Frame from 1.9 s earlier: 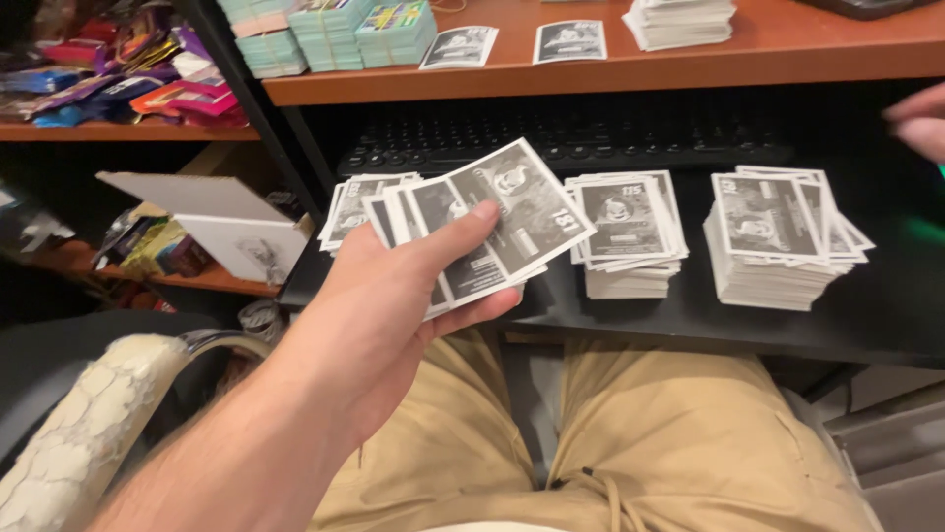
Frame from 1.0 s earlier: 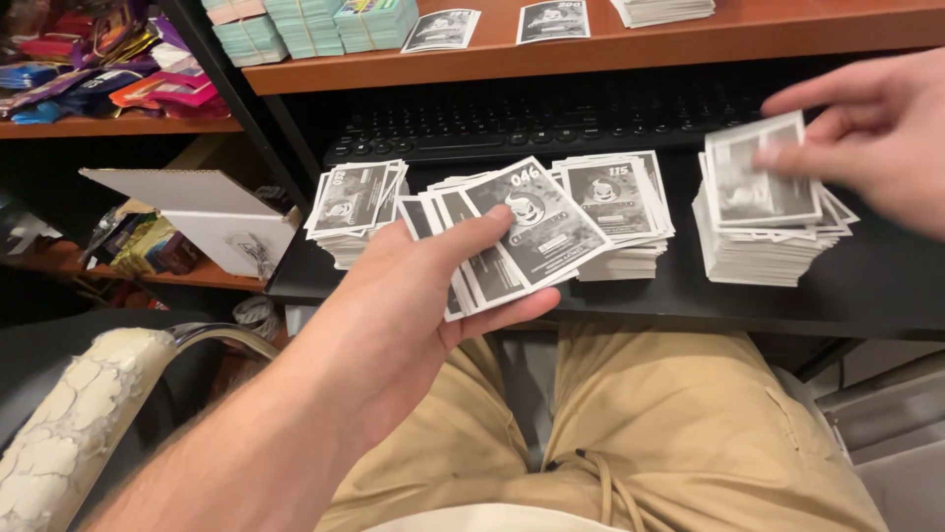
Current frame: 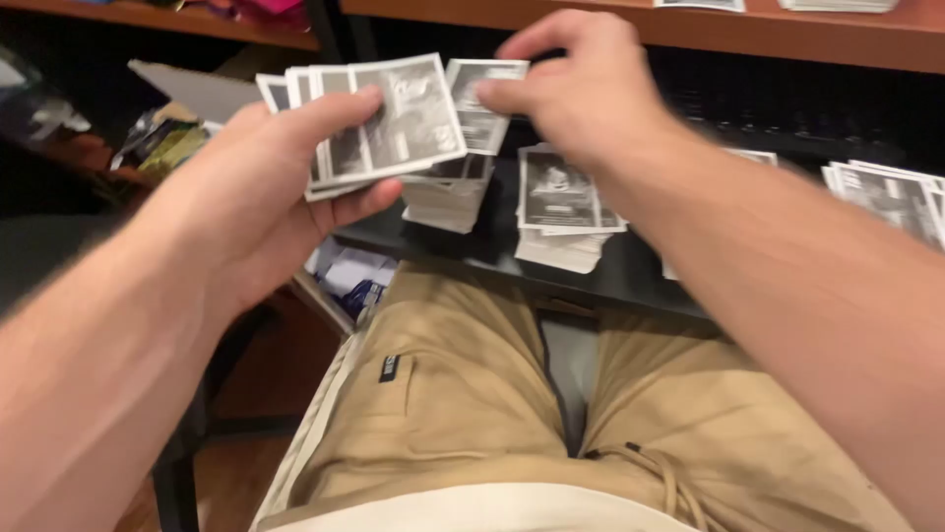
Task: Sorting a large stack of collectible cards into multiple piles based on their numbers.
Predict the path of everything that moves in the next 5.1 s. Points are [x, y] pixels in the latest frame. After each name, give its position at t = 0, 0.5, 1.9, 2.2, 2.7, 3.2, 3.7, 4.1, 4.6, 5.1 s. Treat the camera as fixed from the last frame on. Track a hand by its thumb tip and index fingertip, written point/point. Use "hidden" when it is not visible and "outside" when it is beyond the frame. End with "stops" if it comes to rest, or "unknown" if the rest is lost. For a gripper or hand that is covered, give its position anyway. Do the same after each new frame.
fanned bunch of black-and-white cards: [362, 126] [343, 121] [437, 167] [452, 168] [482, 187] [492, 194] [478, 179] [510, 197] [518, 189] [447, 157]
black-and-white card 046: [481, 103] [445, 128] [445, 128] [445, 128] [445, 128] [445, 128] [445, 128] [445, 128] [445, 128] hidden
black-and-white card 096: [406, 114] [460, 58] [581, 189] stops
black-and-white card 144: hidden [366, 110] [465, 164] [645, 70] [862, 100] [718, 195] stops
black-and-white card 162: hidden hidden hidden [481, 168] [524, 187] [545, 188] [657, 83] [936, 166] hidden hidden
black-and-white card 007: hidden hidden hidden hidden hidden hidden [505, 172] [559, 191] [588, 177] [691, 111]
left hand: [380, 90]/[394, 97] [386, 87]/[399, 94] [500, 149]/[500, 145] [497, 147]/[504, 149] [507, 160]/[510, 162] [517, 171]/[523, 164] [503, 144]/[517, 153] [535, 167]/[532, 166] [552, 170]/[552, 162] [482, 139]/[481, 144]
right hand: [471, 97]/[502, 63] [476, 97]/[485, 88] [525, 145]/[554, 163] [661, 97]/[653, 98] [880, 72]/[890, 44] [720, 170]/[730, 150] [658, 131]/[659, 126] outside/[931, 107] [681, 160]/[691, 151] [686, 98]/[694, 72]

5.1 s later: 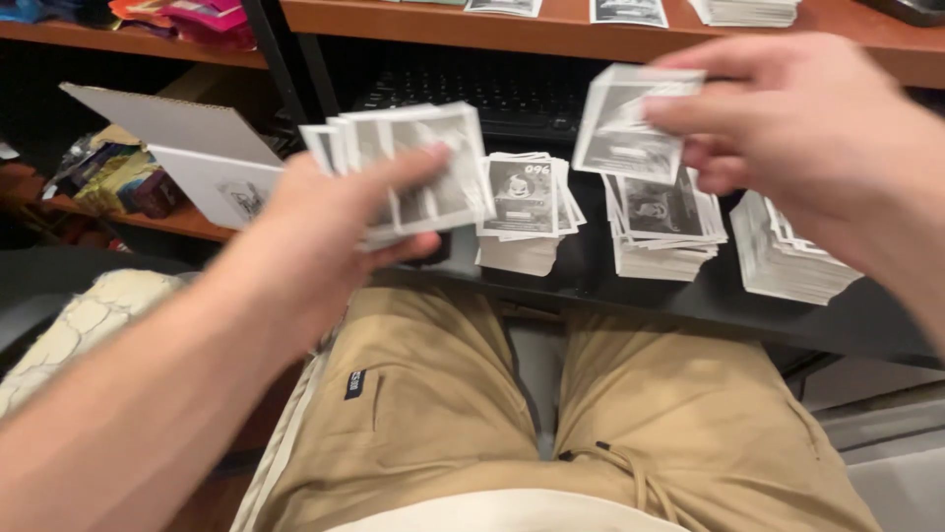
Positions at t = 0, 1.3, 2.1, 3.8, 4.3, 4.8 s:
fanned bunch of black-and-white cards: [406, 170] [458, 205] [464, 209] [395, 191] [52, 227] [469, 171]
black-and-white card 007: [638, 123] [406, 157] stops
black-and-white numbered card: [439, 166] [719, 152] [667, 209] hidden hidden hidden
black-and-white card 079: hidden [484, 201] [652, 113] [521, 208] [521, 208] hidden
black-and-white card 119: hidden hidden [495, 208] [708, 193] stops
black-and-white card 145: hidden hidden hidden [849, 110] [843, 134] [837, 159]
black-and-white card 198: hidden hidden hidden [411, 188] [66, 229] [498, 165]
left hand: [440, 152]/[440, 157] [471, 182]/[462, 185] [505, 188]/[496, 177] [444, 164]/[458, 157] [120, 204]/[174, 209] [502, 144]/[500, 159]
right hand: [633, 111]/[639, 86] [712, 125]/[715, 101] [658, 120]/[659, 114] [859, 103]/[885, 122] unknown

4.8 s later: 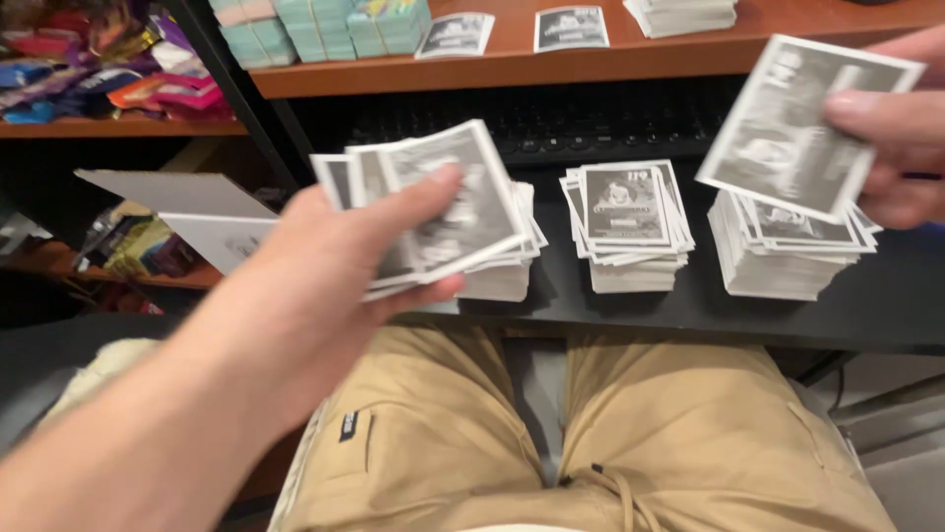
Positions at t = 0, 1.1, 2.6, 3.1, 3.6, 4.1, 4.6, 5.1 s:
fanned bunch of black-and-white cards: [428, 207] [442, 264] [442, 253] [441, 255] [429, 249] [439, 238] [345, 234] [345, 252]
black-and-white card 145: [809, 129] [552, 239] hidden [595, 220] [595, 220] hidden hidden hidden
black-and-white card 198: [455, 197] [441, 250] [586, 159] [758, 199] hidden hidden hidden hidden
black-and-white card 114: hidden hidden [454, 253] [483, 236] [610, 128] [609, 225] stops
black-and-white card 052: hidden hidden hidden hidden [452, 244] [493, 221] [473, 196] [476, 234]
black-and-white card 097: hidden hidden hidden hidden hidden hidden [371, 225] [477, 164]
left hand: [449, 179]/[461, 189] [525, 237]/[533, 211] [483, 230]/[512, 214] [471, 224]/[485, 218] [478, 222]/[484, 213] [469, 217]/[461, 194] [344, 207]/[371, 210] [380, 215]/[363, 228]
right hand: [828, 105]/[807, 87] [557, 227]/[551, 169] [578, 193]/[589, 186] [747, 177]/[754, 120] [653, 122]/[653, 109] [531, 169]/[541, 199] [458, 192]/[461, 157] [481, 155]/[507, 128]

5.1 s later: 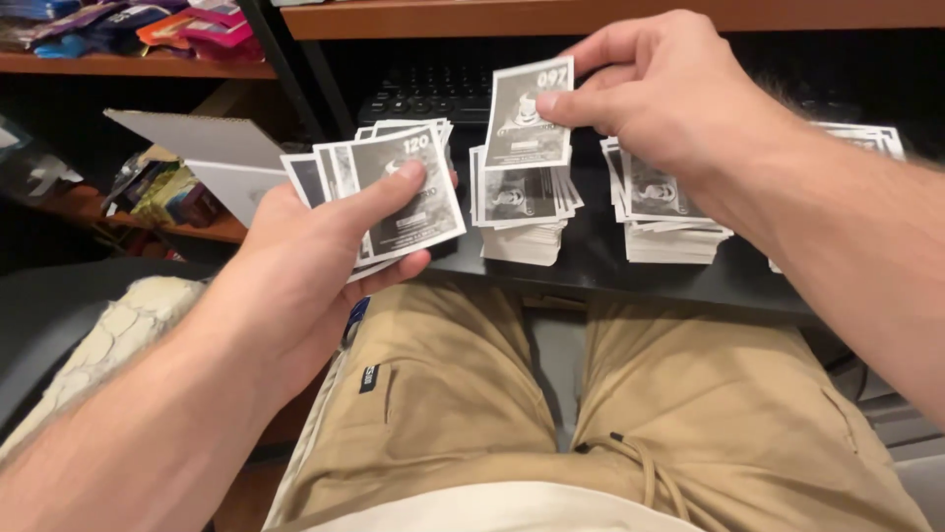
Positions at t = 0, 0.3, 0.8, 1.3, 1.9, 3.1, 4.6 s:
fanned bunch of black-and-white cards: [384, 199] [393, 198] [421, 188] [428, 170] [449, 171] [437, 93] [422, 68]
black-and-white card 097: [530, 114] [562, 111] [541, 147] [517, 188] stops
black-and-white card 120: [408, 192] [418, 188] [530, 115] [677, 172] stops
black-and-white card 201: hidden hidden [443, 181] [458, 160] [542, 150] hidden hidden
black-and-white numbered card: hidden hidden hidden hidden [453, 172] [529, 54] hidden
black-and-white numbered card: hidden hidden hidden hidden hidden [444, 91] [614, 23]
left hand: [425, 161]/[403, 177] [409, 164]/[387, 178] [429, 151]/[444, 175] [474, 140]/[479, 128] [497, 127]/[516, 145] [509, 60]/[487, 73] [457, 38]/[458, 39]
right hand: [530, 108]/[558, 81] [569, 97]/[577, 62] [538, 96]/[551, 104] [554, 105]/[589, 129] [555, 175]/[582, 189] [614, 18]/[657, 43] outside

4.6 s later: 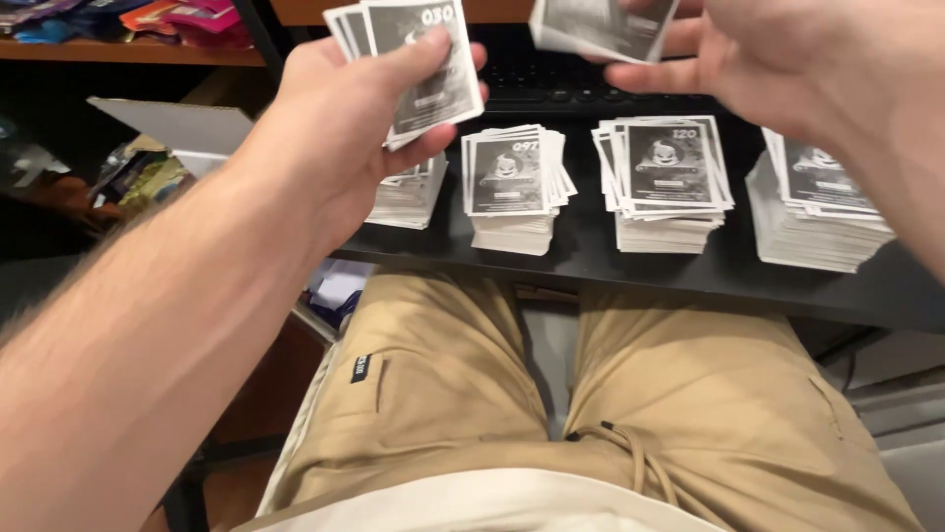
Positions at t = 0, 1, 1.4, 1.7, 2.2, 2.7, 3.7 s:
fanned bunch of black-and-white cards: [413, 66] [308, 166] [332, 181] hidden hidden hidden hidden
tall stack of black-and-white cards: [817, 204] [817, 204] [817, 204] [817, 204] [817, 204] [817, 204] [776, 289]
black-and-white card 030: [425, 62] [402, 157] [380, 156] stops
black-and-white card 075: hidden [322, 160] [500, 183] [513, 179] hidden hidden hidden
black-and-white card 095: hidden hidden [317, 173] [433, 130] [518, 161] stops
black-and-white card 142: hidden hidden hidden [360, 185] [572, 134] [646, 170] [646, 170]
left hand: [449, 37]/[449, 38] [327, 135]/[328, 140] [354, 149]/[367, 153] [394, 162]/[407, 145] [457, 171]/[446, 126] [562, 202]/[576, 205] [809, 312]/[737, 330]
right hand: outside [391, 106]/[415, 93] [501, 147]/[514, 114] [452, 117]/[470, 106] [569, 113]/[589, 98] [794, 250]/[743, 94] [738, 372]/[702, 249]

